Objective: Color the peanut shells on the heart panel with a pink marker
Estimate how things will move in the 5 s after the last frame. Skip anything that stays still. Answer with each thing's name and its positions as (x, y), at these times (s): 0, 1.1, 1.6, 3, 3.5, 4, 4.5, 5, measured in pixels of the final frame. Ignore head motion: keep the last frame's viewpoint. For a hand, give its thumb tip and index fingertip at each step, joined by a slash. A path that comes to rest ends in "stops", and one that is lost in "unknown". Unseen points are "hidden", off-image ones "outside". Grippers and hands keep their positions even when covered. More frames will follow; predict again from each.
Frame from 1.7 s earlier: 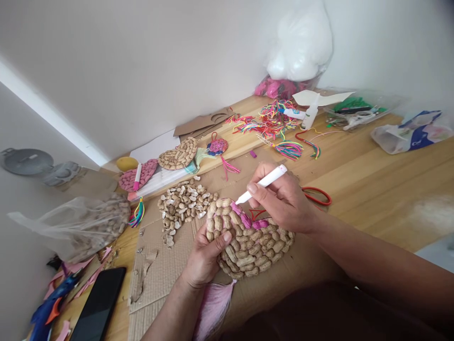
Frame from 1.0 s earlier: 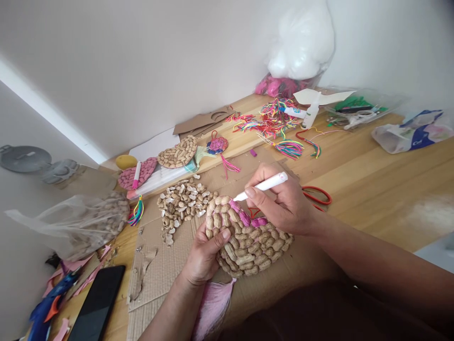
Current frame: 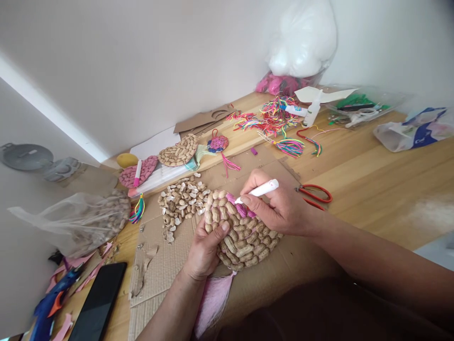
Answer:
right hand: (243, 198)/(246, 201) (246, 193)/(249, 197) (246, 193)/(249, 197) (246, 189)/(249, 196) (246, 189)/(249, 194) (244, 201)/(247, 202) stops

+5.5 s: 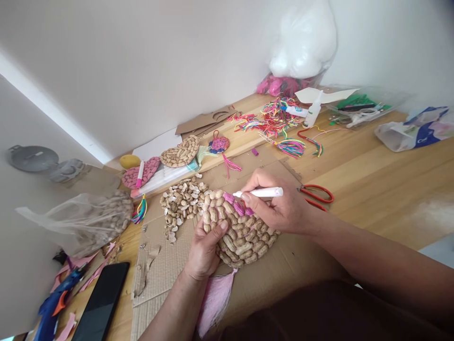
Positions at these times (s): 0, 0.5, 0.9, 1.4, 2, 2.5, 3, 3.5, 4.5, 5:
white-barreled pink marker: (258, 193) (257, 195) (257, 197) (255, 198) (256, 197) (255, 197) (256, 201) (254, 202) (254, 208) (252, 206)
right hand: (245, 201)/(247, 201) (245, 201)/(249, 203) (245, 201)/(245, 204) (247, 201)/(244, 204) (246, 201)/(245, 202) (245, 200)/(244, 201) (244, 204)/(242, 205) (240, 205)/(239, 205) stops

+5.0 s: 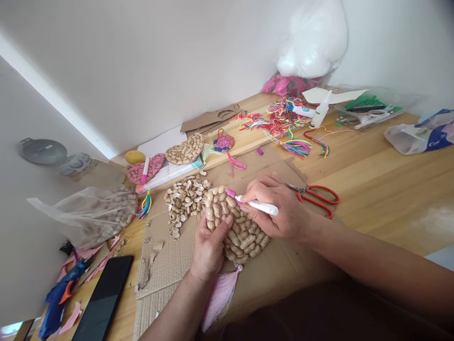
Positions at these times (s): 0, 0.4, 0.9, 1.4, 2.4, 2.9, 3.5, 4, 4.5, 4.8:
peanut shell heart panel with pink tassel: (238, 226) (237, 226) (238, 226) (238, 226) (250, 230) (261, 241) (250, 211) (251, 193) (243, 196) (235, 200)
white-barreled pink marker: (258, 205) (258, 201) (255, 206) (254, 207) (266, 176) (258, 187) (273, 170) (286, 161) (284, 165) (278, 172)
left hand: (231, 217)/(224, 200) (230, 217)/(221, 197) (231, 217)/(223, 200) (231, 217)/(224, 200) (236, 219)/(226, 198) (248, 229)/(237, 203) (236, 217)/(231, 201) (219, 218)/(213, 206) (247, 225)/(248, 227) (227, 212)/(231, 198)
right hand: (243, 206)/(245, 206) (244, 204)/(246, 205) (242, 207)/(243, 207) (241, 207)/(242, 207) (252, 178)/(248, 177) (244, 208)/(245, 189) (253, 179)/(259, 168) (264, 162)/(277, 155) (264, 164)/(277, 159) (258, 172)/(270, 166)

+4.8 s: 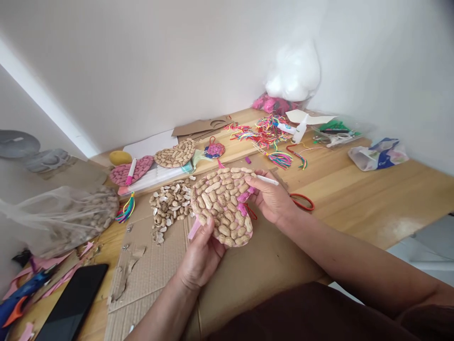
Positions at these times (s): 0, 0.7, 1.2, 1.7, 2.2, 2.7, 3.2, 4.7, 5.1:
peanut shell heart panel with pink tassel: (223, 204) (206, 201) (206, 199) (207, 200) (208, 202) (209, 203) (210, 203) (215, 204) (215, 204)
white-barreled pink marker: (263, 179) (257, 177) (251, 203) (256, 210) (252, 219) (252, 218) (250, 222) (250, 213) (250, 211)
left hand: (215, 214)/(219, 201) (201, 207)/(204, 198) (203, 206)/(204, 199) (207, 207)/(203, 195) (209, 208)/(204, 196) (212, 209)/(209, 199) (213, 210)/(212, 201) (217, 215)/(218, 206) (217, 214)/(217, 205)
right hand: (245, 177)/(256, 173) (249, 167)/(252, 175) (247, 188)/(242, 206) (245, 211)/(245, 217) (238, 222)/(240, 226) (238, 221)/(238, 223) (237, 226)/(238, 228) (238, 218)/(242, 222) (237, 215)/(244, 222)

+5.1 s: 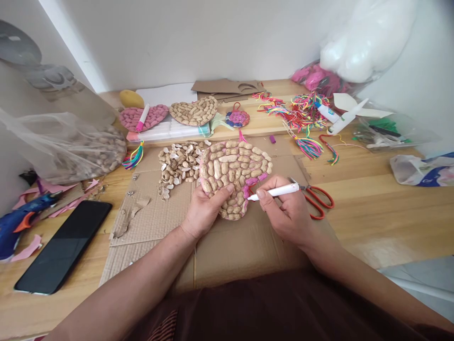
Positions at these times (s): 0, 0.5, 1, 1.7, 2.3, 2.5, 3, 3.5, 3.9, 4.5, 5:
white-barreled pink marker: (274, 192) (276, 194) (271, 200) (275, 196) (275, 199) (278, 198) (277, 198) (276, 194) (277, 196) (276, 204) (276, 204)
left hand: (233, 186)/(232, 177) (233, 185)/(232, 177) (232, 185)/(229, 171) (230, 183)/(226, 170) (228, 180)/(222, 165) (229, 180)/(223, 166) (229, 180)/(225, 166) (231, 182)/(225, 167) (228, 180)/(224, 165) (225, 178)/(221, 165) (225, 178)/(222, 165)
right hand: (258, 192)/(262, 201) (259, 194)/(261, 200) (254, 202)/(257, 206) (258, 196)/(260, 201) (260, 198)/(260, 204) (261, 198)/(261, 202) (261, 196)/(262, 202) (260, 196)/(262, 204) (261, 196)/(262, 204) (259, 206)/(258, 208) (258, 204)/(257, 204)

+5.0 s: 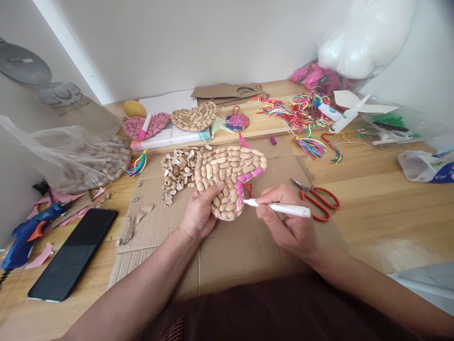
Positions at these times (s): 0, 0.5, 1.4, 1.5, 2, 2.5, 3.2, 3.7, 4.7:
right hand: (259, 208)/(258, 208) (259, 207)/(259, 209) (259, 207)/(259, 208) (259, 207)/(260, 208) (256, 210)/(257, 212) (256, 210)/(256, 211) (257, 206)/(257, 207) (255, 214)/(256, 218) (256, 211)/(255, 213)

